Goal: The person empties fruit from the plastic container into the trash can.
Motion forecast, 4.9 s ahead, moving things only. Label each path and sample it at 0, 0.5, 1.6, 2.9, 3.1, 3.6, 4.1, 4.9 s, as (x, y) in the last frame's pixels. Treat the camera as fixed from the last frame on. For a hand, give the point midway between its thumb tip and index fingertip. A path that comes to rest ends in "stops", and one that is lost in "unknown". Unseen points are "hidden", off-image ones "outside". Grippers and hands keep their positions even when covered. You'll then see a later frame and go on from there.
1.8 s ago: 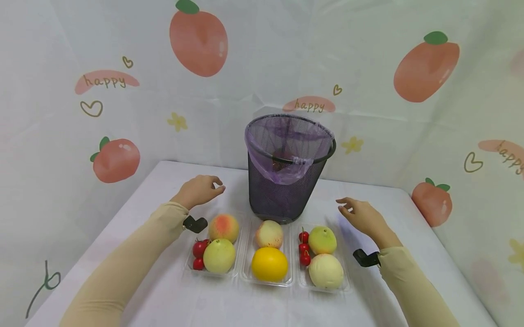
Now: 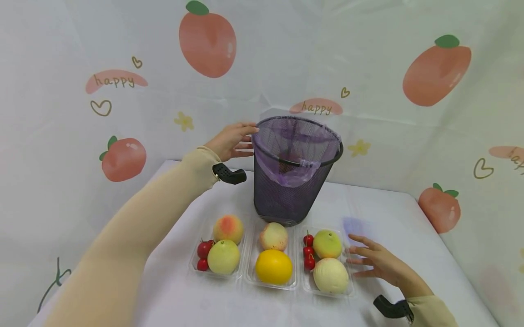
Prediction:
right hand: (350, 244) (349, 247) (344, 253) (342, 252) (341, 251) (339, 248) (345, 247) (342, 243)

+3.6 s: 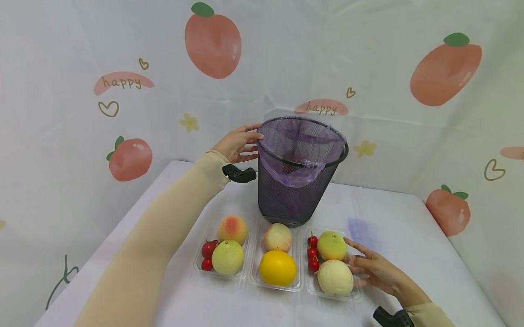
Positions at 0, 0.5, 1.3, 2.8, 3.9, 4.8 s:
clear plastic container: (332, 269) (334, 268) (335, 266) (340, 265) (351, 250) (361, 235)
yellow-green pear: (332, 246) (334, 245) (332, 243) (338, 242) (349, 228) (359, 214)
pale cream peach: (336, 278) (337, 278) (337, 275) (342, 274) (353, 259) (364, 244)
red cherry: (313, 242) (315, 241) (314, 240) (320, 238) (329, 224) (337, 210)
red cherry: (313, 253) (315, 252) (314, 252) (320, 249) (329, 235) (338, 221)
red cherry: (314, 264) (316, 263) (315, 263) (320, 260) (330, 245) (339, 231)
right hand: (344, 250) (350, 249) (347, 245) (357, 250) (369, 238) (380, 224)

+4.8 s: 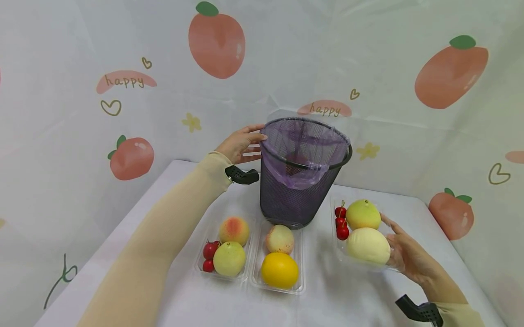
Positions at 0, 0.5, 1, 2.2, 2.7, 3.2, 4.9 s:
clear plastic container: (364, 238) (371, 229) (380, 221) (395, 206) (394, 194) (393, 180) (376, 142)
yellow-green pear: (363, 216) (370, 208) (378, 199) (391, 184) (390, 171) (389, 158) (377, 121)
pale cream peach: (368, 247) (376, 239) (385, 231) (399, 217) (398, 204) (397, 191) (377, 148)
red cherry: (341, 213) (347, 205) (353, 196) (364, 181) (361, 170) (359, 158) (351, 127)
red cherry: (341, 223) (347, 215) (354, 206) (365, 192) (363, 180) (361, 168) (349, 133)
red cherry: (342, 233) (349, 225) (356, 216) (368, 201) (365, 190) (363, 177) (348, 141)
right hand: (384, 227) (392, 219) (401, 210) (415, 194) (411, 181) (410, 168) (396, 127)

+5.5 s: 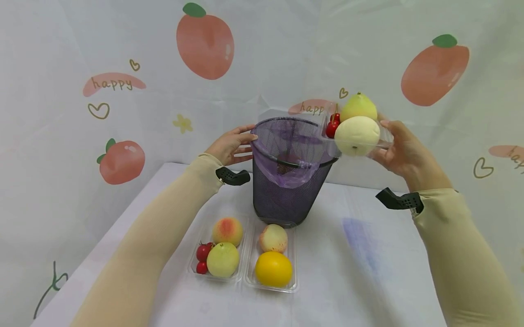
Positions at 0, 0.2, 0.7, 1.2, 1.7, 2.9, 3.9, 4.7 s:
clear plastic container: (355, 132) (351, 130) (339, 126) (330, 126) (326, 126) (322, 125) (319, 121) (319, 119)
yellow-green pear: (359, 111) (355, 109) (346, 106) (337, 107) (333, 107) (329, 106) (324, 104) (321, 103)
pale cream peach: (357, 136) (353, 134) (341, 130) (330, 130) (327, 132) (324, 134) stops
red cherry: (336, 119) (333, 117) (326, 114) (319, 116) (316, 115) hidden hidden hidden
red cherry: (333, 126) (331, 124) (322, 122) hidden hidden hidden hidden hidden
red cherry: (332, 132) (328, 130) (319, 128) (312, 129) (309, 130) hidden hidden hidden
right hand: (374, 114) (370, 112) (362, 108) (353, 106) (350, 104) (345, 101) (337, 98) (334, 97)

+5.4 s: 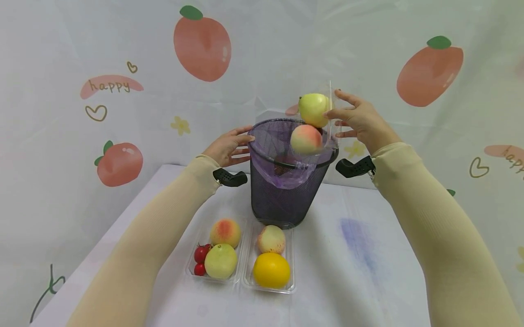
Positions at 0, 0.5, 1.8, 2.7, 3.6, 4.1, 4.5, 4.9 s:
clear plastic container: (313, 120) (324, 109) (334, 107) (345, 113) (363, 116) (374, 120) (382, 129) (384, 141)
yellow-green pear: (315, 109) hidden (265, 203) stops
pale cream peach: (306, 141) hidden (289, 209) stops
right hand: (327, 100) (340, 90) (349, 90) (363, 97) (381, 105) (397, 112) (406, 120) (411, 133)

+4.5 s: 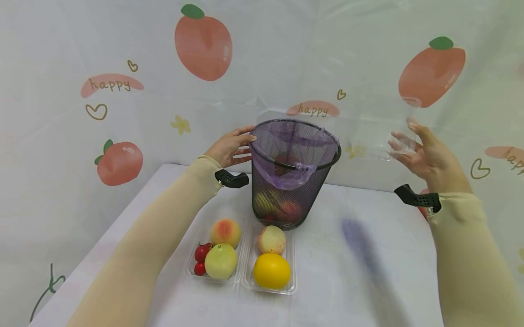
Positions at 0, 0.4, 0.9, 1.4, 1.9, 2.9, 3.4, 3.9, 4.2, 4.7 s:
clear plastic container: (384, 130) (386, 142) (378, 163) (364, 187) (347, 205) (337, 217) stops
right hand: (408, 121) (413, 134) (400, 156) (381, 176) (364, 191) (354, 203) (356, 204) (355, 209) stops

